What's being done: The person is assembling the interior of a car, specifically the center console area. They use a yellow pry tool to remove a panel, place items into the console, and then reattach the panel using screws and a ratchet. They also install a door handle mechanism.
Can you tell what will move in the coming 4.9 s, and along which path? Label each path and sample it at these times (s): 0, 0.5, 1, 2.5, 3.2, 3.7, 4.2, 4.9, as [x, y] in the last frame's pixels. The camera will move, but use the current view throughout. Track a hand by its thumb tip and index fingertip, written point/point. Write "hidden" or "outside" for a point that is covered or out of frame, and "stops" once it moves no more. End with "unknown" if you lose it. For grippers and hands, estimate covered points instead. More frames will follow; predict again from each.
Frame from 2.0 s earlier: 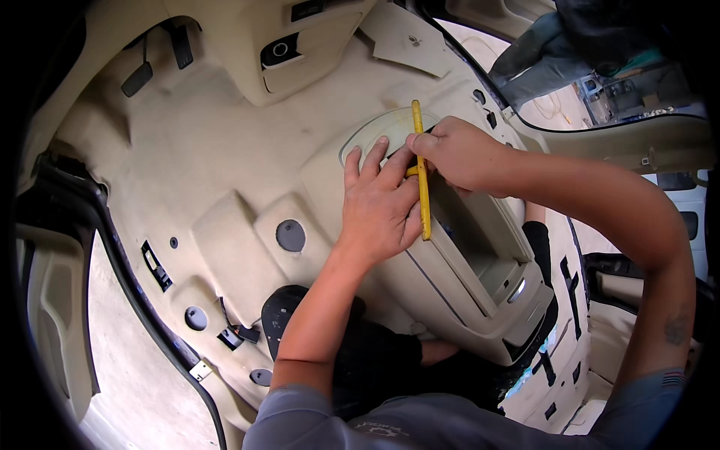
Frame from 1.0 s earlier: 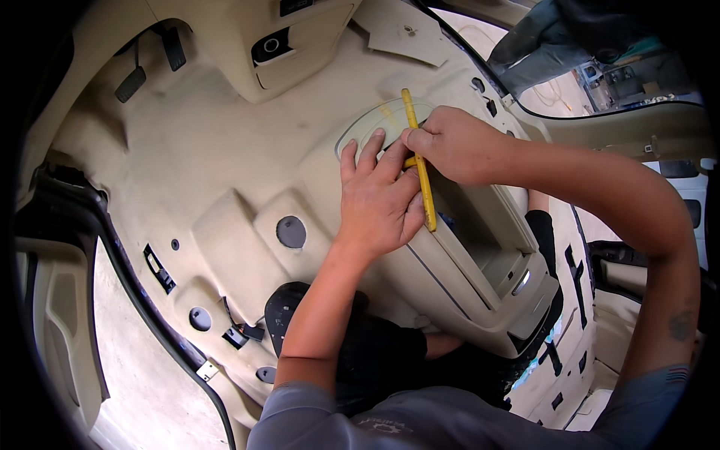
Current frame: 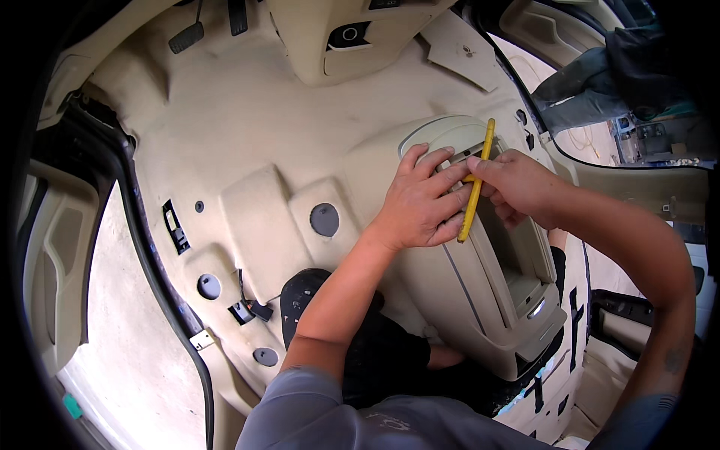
yellow T-handle wrench: [476, 180] [478, 178] [478, 173] [475, 177] [464, 180] [467, 178] [454, 195] [444, 188]
left hand: [459, 217]/[469, 192] [459, 220]/[470, 190] [457, 217]/[470, 186] [446, 212]/[457, 176] [444, 188]/[450, 171] [443, 189]/[447, 166] [438, 182]/[445, 160] [416, 166]/[425, 154]
right hand: [468, 183]/[484, 186] [488, 178]/[492, 169] [484, 165]/[494, 179] [461, 164]/[472, 191] [487, 202]/[478, 182] [473, 206]/[475, 187] [478, 191]/[493, 189] [458, 189]/[479, 179]

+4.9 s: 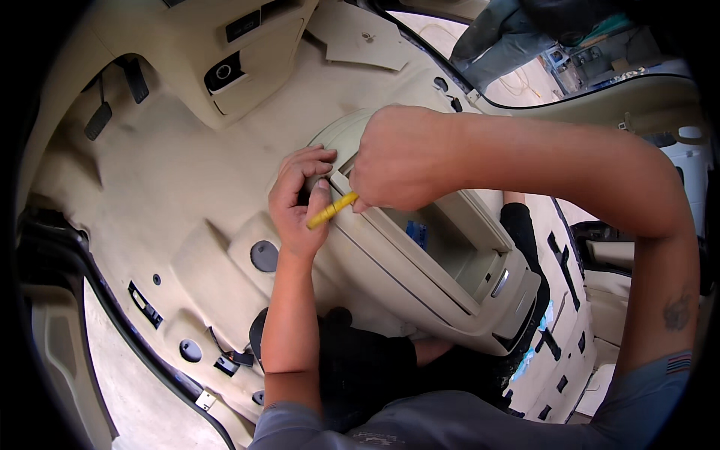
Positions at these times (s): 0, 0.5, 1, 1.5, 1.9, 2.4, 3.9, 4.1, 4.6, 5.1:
yellow T-handle wrench: [353, 198] [370, 183] [355, 182] [302, 174] [318, 157] [324, 164] [270, 158] [268, 159] [269, 191] [271, 220]
left hand: [321, 184]/[326, 169] [399, 227]/[354, 151] [329, 166]/[339, 165] [300, 137]/[272, 134] [329, 152]/[317, 154] [315, 152]/[316, 152] [275, 158]/[268, 159] [259, 160]/[272, 154] [269, 156]/[261, 171] [263, 189]/[251, 218]
right hand: [368, 195]/[390, 176] [358, 171]/[367, 187] [520, 290]/[515, 275] [508, 328]/[513, 323] [520, 320]/[522, 319] [522, 320]/[522, 321] [441, 225]/[443, 228] [437, 243]/[438, 245] [433, 265]/[431, 259] [428, 268]/[422, 258]

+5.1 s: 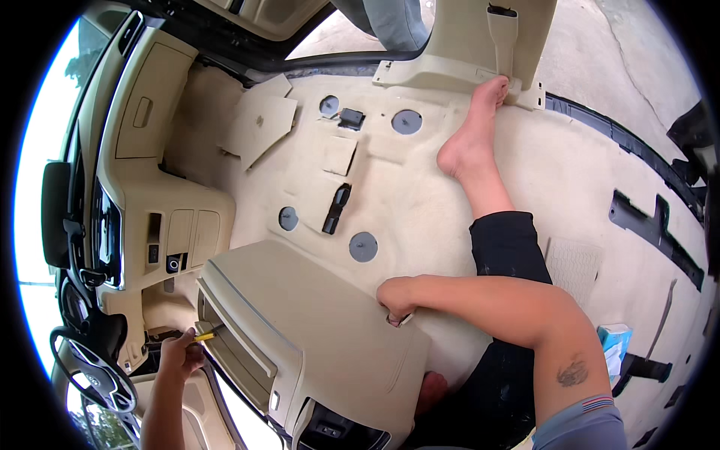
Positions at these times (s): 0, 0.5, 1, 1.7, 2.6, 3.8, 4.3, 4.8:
yellow T-handle wrench: [205, 336] [220, 332] [223, 304] [196, 296] [190, 292] [207, 319] [213, 334] [219, 315]
left hand: [190, 327]/[192, 340] [214, 324]/[216, 344] [220, 292]/[223, 301] [215, 291]/[218, 293] [196, 287]/[199, 292] [216, 320]/[205, 319] [221, 337]/[204, 325] [221, 313]/[212, 308]
right hand: [396, 325]/[395, 312] [394, 294]/[394, 276] [442, 321]/[453, 295] [432, 304]/[442, 287] [435, 295]/[446, 278] [460, 293]/[476, 271] [464, 290]/[480, 269] [434, 370]/[436, 341]

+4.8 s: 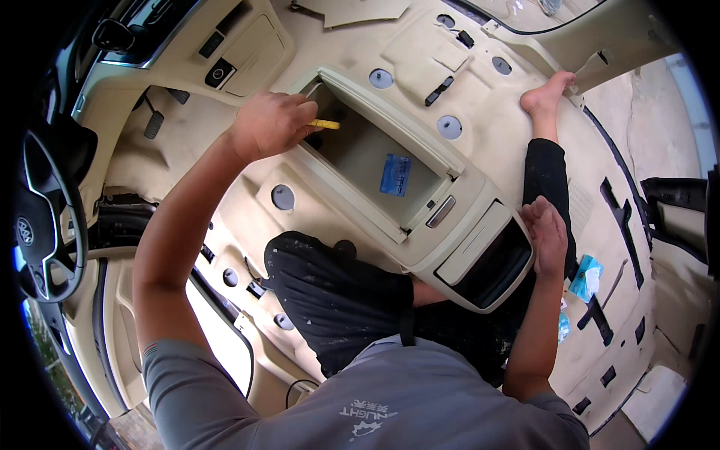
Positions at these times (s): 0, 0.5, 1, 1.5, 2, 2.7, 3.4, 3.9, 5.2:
yellow T-handle wrench: [321, 124] [324, 117] [322, 116] [309, 152] [316, 122] [569, 325] [586, 331] stops
beige rectangular console liner panel: [574, 220] [574, 220] [574, 220] [574, 220] [574, 220] [574, 220] [574, 220] [572, 234] [545, 258]
left hand: [311, 128]/[302, 118] [313, 117]/[304, 107] [326, 119]/[315, 112] [314, 135]/[294, 136] [311, 123]/[306, 110] [606, 298]/[607, 263] [379, 165]/[377, 158] [389, 159]/[387, 153] [363, 155]/[361, 150]
right hand: [544, 209]/[527, 201] [512, 221]/[520, 210] [513, 225]/[522, 215] [529, 247]/[530, 236] [513, 230]/[520, 220] [541, 363]/[553, 338] [571, 299]/[573, 300] [562, 258]/[562, 250] [557, 265]/[551, 260]

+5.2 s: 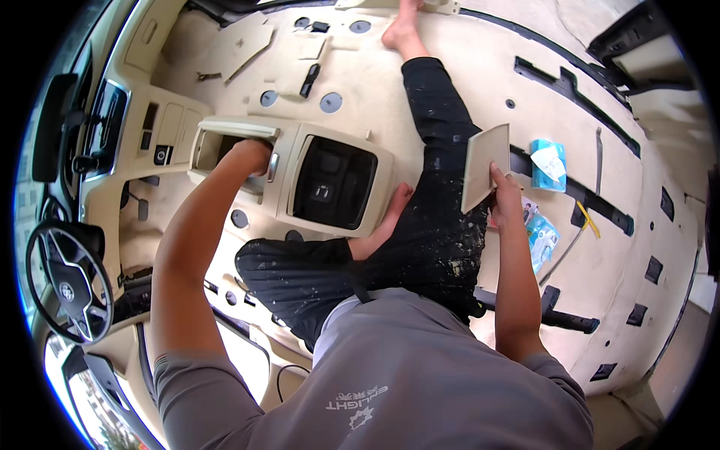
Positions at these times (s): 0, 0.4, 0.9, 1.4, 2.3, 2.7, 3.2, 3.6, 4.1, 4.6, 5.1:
beige rectangular console liner panel: [485, 166] [489, 138] [269, 190] [248, 174] [248, 163] [258, 161] [292, 162] [292, 162] hidden hidden hidden
small blue card: hidden hidden [221, 223] [218, 206] hidden hidden hidden [236, 182] hidden hidden hidden
bunch of red packet, cards and papers: [525, 209] [525, 209] [525, 209] [525, 209] [525, 209] [525, 209] [525, 209] [525, 209] [525, 209] [505, 215] [501, 212]
blue and white wipes pack: [541, 241] [541, 241] [541, 241] [541, 241] [541, 241] [541, 241] [541, 241] [540, 242] [538, 244] [551, 263] [551, 263]
left hand: [259, 159]/[261, 157] [235, 202]/[247, 188] [204, 190]/[213, 196] [206, 172]/[210, 186] [253, 245]/[254, 248] [252, 247]/[253, 250] [252, 246]/[253, 250] [244, 169]/[239, 170] [274, 176]/[277, 168] [248, 175]/[247, 164] [487, 247]/[488, 231]
right hand: [499, 167]/[496, 166] [480, 117]/[470, 103] [256, 148]/[277, 147] [273, 191]/[264, 175] [261, 159]/[258, 166] [274, 165]/[277, 165] [265, 159]/[263, 153] [446, 120]/[455, 109] [531, 250]/[538, 245] [484, 225]/[508, 199] [528, 218]/[547, 221]

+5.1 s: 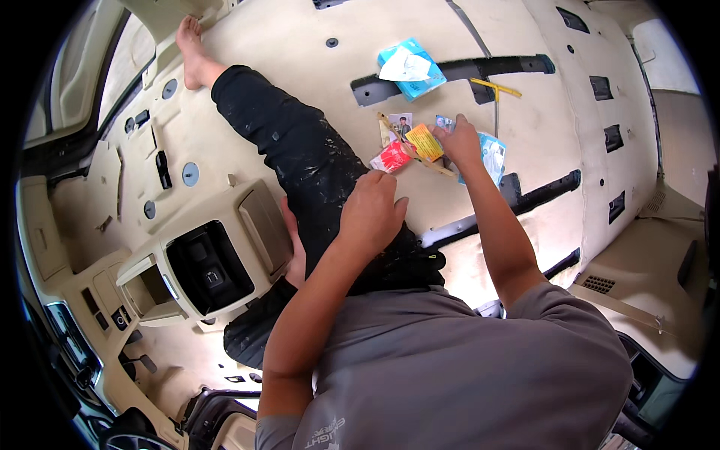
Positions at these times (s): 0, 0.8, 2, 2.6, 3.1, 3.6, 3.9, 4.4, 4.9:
bunch of red packet, cards and papers: [405, 147] [414, 136] [421, 134] [409, 137] [409, 145] [409, 148] [334, 131] [142, 284] hidden
long tan paper-wrapped stick: [419, 154] [417, 156] [436, 151] [429, 159] [429, 162] [432, 156] [450, 151] [411, 158] [530, 149]
left hand: [400, 201]/[391, 186] [412, 171]/[400, 162] [410, 140]/[403, 132] [402, 150]/[395, 135] [407, 153]/[396, 146] [405, 158]/[402, 141] [355, 138]/[339, 117] [141, 283]/[130, 293] [156, 268]/[144, 269]
right hand: [437, 133]/[460, 122] [407, 145]/[424, 115] [420, 138]/[422, 130] [424, 141]/[419, 133] [412, 146]/[402, 138] [429, 132]/[417, 134] [456, 112]/[453, 113] [404, 127]/[401, 127] [518, 138]/[515, 138]

